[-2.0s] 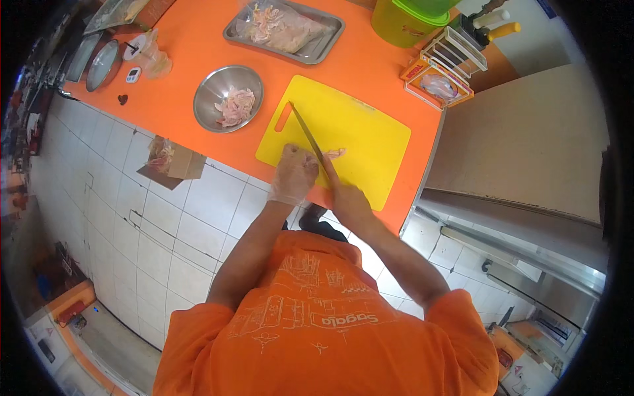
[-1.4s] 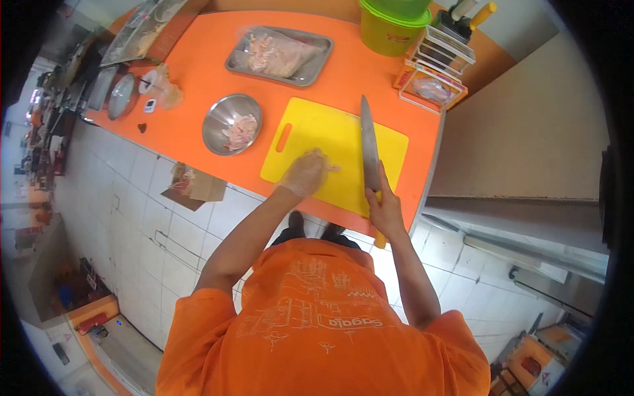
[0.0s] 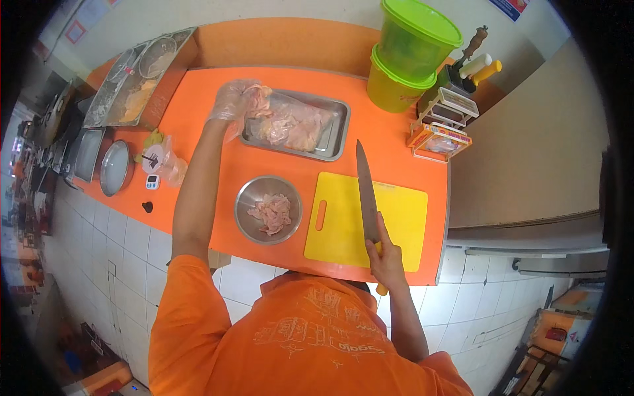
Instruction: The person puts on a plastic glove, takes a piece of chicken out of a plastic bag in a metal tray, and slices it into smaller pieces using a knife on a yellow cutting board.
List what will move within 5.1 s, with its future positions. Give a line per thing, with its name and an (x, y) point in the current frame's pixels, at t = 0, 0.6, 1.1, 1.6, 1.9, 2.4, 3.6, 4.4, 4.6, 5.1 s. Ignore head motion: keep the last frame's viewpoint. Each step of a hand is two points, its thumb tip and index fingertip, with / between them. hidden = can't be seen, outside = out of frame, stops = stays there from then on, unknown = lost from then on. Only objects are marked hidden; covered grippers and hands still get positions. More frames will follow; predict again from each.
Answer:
large knife with yellow handle: (369, 216) (388, 234) (396, 238) (393, 236) (388, 238) (447, 217) (454, 227) (352, 245) (378, 273) (351, 239)
large piece of raw chicken skin: (258, 101) (269, 115) (286, 93) (273, 102) (255, 104) (392, 185) (418, 215) (379, 232) (376, 235) (382, 231)
left hand: (255, 89)/(260, 83) (257, 86)/(263, 91) (282, 92)/(279, 91) (261, 83)/(260, 72) (259, 83)/(261, 78) (378, 170)/(374, 152) (408, 220)/(408, 200) (339, 246)/(336, 245) (338, 249)/(335, 251) (330, 244)/(333, 243)
right hand: (369, 242)/(381, 212) (388, 260)/(398, 230) (395, 263)/(405, 235) (391, 262)/(401, 233) (391, 264)/(400, 234) (440, 247)/(456, 219) (452, 252)/(464, 221) (367, 272)/(358, 245) (398, 298)/(387, 273) (364, 261)/(355, 231)

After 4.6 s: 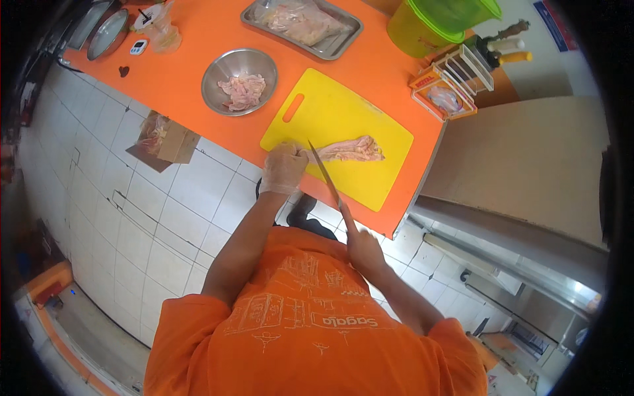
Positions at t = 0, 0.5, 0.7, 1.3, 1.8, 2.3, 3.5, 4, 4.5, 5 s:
large knife with yellow handle: (336, 196) (319, 144) (332, 143) (329, 136) (347, 176) (407, 171) (420, 173) (432, 169) (362, 173) (326, 144)
large piece of raw chicken skin: (349, 150) (357, 149) (359, 148) (362, 149) (364, 149) (372, 151) (369, 161) (398, 155) (348, 151) (353, 151)
left hand: (302, 150)/(298, 153) (295, 140)/(299, 141) (322, 146)/(320, 145) (330, 148)/(323, 148) (250, 58)/(253, 61) (375, 143)/(366, 137) (369, 158)/(372, 165) (400, 139)/(400, 148) (313, 143)/(307, 151) (319, 143)/(314, 145)
right hand: (349, 234)/(346, 198) (326, 176)/(327, 137) (332, 183)/(338, 144) (341, 176)/(339, 139) (355, 210)/(355, 176) (400, 190)/(414, 168) (411, 195)/(433, 171) (418, 191)/(442, 168) (359, 203)/(371, 176) (325, 183)/(335, 147)

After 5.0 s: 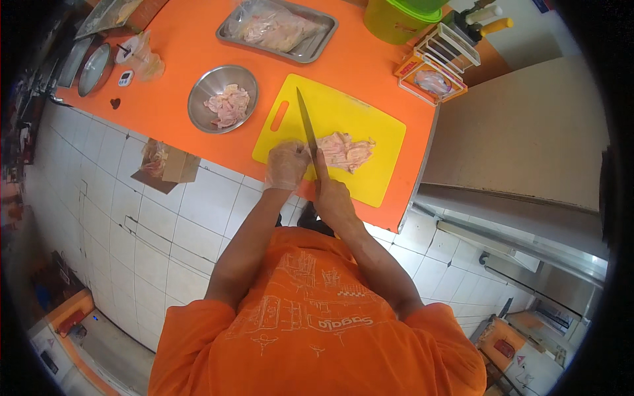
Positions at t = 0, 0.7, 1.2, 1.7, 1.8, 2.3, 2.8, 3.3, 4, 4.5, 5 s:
large knife with yellow handle: (314, 148) (312, 144) (329, 153) (325, 140) (326, 149) (330, 149) (337, 170) (373, 165) (415, 159) (345, 159) (308, 151)
large piece of raw chicken skin: (343, 151) (346, 153) (348, 152) (353, 149) (357, 151) (362, 153) (361, 154) (361, 154) (371, 145) (327, 152) (333, 150)
left hand: (307, 148)/(304, 151) (282, 136)/(286, 139) (319, 150)/(315, 152) (307, 139)/(304, 141) (286, 120)/(284, 119) (327, 158)/(322, 160) (218, 84)/(220, 90) (242, 78)/(242, 73) (366, 137)/(368, 135) (304, 149)/(300, 144) (300, 151)/(298, 152)
right hand: (320, 187)/(324, 150) (320, 177)/(318, 138) (342, 201)/(340, 161) (335, 171)/(331, 134) (336, 177)/(336, 140) (338, 183)/(342, 143) (349, 202)/(345, 167) (370, 193)/(380, 159) (402, 185)/(426, 154) (343, 192)/(352, 159) (317, 192)/(320, 156)

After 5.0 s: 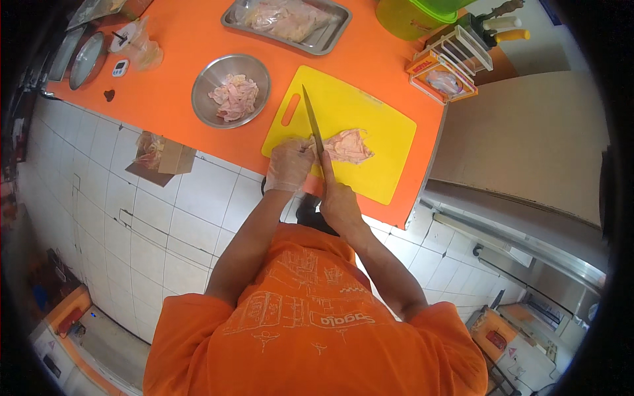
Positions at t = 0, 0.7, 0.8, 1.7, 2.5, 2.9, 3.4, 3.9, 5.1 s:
large knife with yellow handle: (320, 147) (323, 147) (327, 151) (343, 163) (390, 162) (406, 168) (365, 166) (320, 144) (357, 183)
large piece of raw chicken skin: (346, 147) (351, 147) (351, 147) (351, 148) (347, 145) (375, 143) (337, 145) (345, 147) (352, 149)
left hand: (312, 146)/(310, 147) (245, 95)/(250, 86) (226, 84)/(229, 75) (329, 151)/(322, 149) (323, 119)/(320, 112) (382, 144)/(380, 142) (314, 148)/(310, 146) (311, 151)/(304, 149) (334, 150)/(328, 149)
right hand: (328, 188)/(333, 152) (329, 173)/(331, 136) (332, 175)/(337, 139) (357, 206)/(353, 168) (382, 187)/(401, 156) (397, 193)/(416, 163) (366, 196)/(374, 165) (332, 186)/(327, 147) (368, 219)/(367, 183)

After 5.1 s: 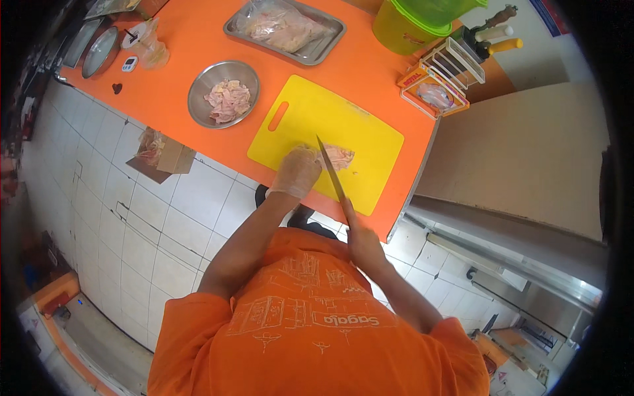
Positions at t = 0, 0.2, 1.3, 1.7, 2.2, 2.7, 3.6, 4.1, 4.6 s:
large knife with yellow handle: (339, 191) (332, 170) (387, 178) (394, 164) (329, 169) (315, 190) (357, 180) (344, 171) (319, 157)
large piece of raw chicken skin: (337, 157) (339, 156) (341, 154) (356, 147) (308, 155) (315, 162) (318, 154) hidden hidden
left hand: (318, 157)/(314, 156) (321, 158)/(317, 155) (345, 158)/(340, 145) (361, 144)/(354, 142) (294, 155)/(290, 156) (296, 157)/(291, 161) (316, 156)/(316, 155) (222, 81)/(223, 74) (263, 16)/(266, 14)
right hand: (348, 228)/(348, 192) (341, 211)/(340, 172) (379, 201)/(401, 172) (379, 192)/(403, 161) (329, 205)/(338, 171) (319, 228)/(326, 193) (345, 201)/(370, 177) (332, 193)/(358, 168) (312, 184)/(336, 154)

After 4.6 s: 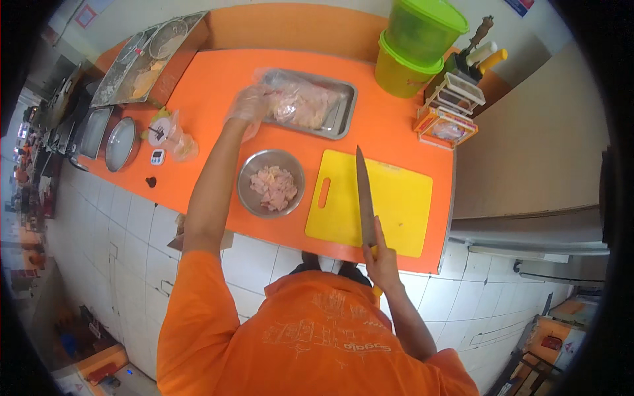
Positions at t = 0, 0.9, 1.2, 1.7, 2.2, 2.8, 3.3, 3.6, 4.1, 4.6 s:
large knife with yellow handle: (368, 222) (368, 225) (376, 227) (388, 233) (398, 226) (422, 230) (377, 216) (368, 208) (375, 221) (406, 210)
long stringy piece of raw chicken skin: hidden hidden hidden hidden (277, 66) (394, 191) (401, 193) stops
left hand: (280, 99)/(281, 95) (266, 78)/(263, 83) (289, 106)/(279, 104) (247, 83)/(241, 82) (283, 32)/(282, 39) (350, 209)/(351, 211) (355, 212)/(353, 207) (353, 211)/(353, 208) (345, 204)/(343, 204) (319, 174)/(317, 172)
right hand: (367, 246)/(381, 216) (372, 251)/(381, 222) (379, 254)/(388, 226) (389, 261)/(398, 234) (396, 252)/(409, 224) (419, 247)/(433, 222) (383, 243)/(388, 213) (372, 234)/(372, 201) (385, 252)/(383, 221) (405, 231)/(414, 200)

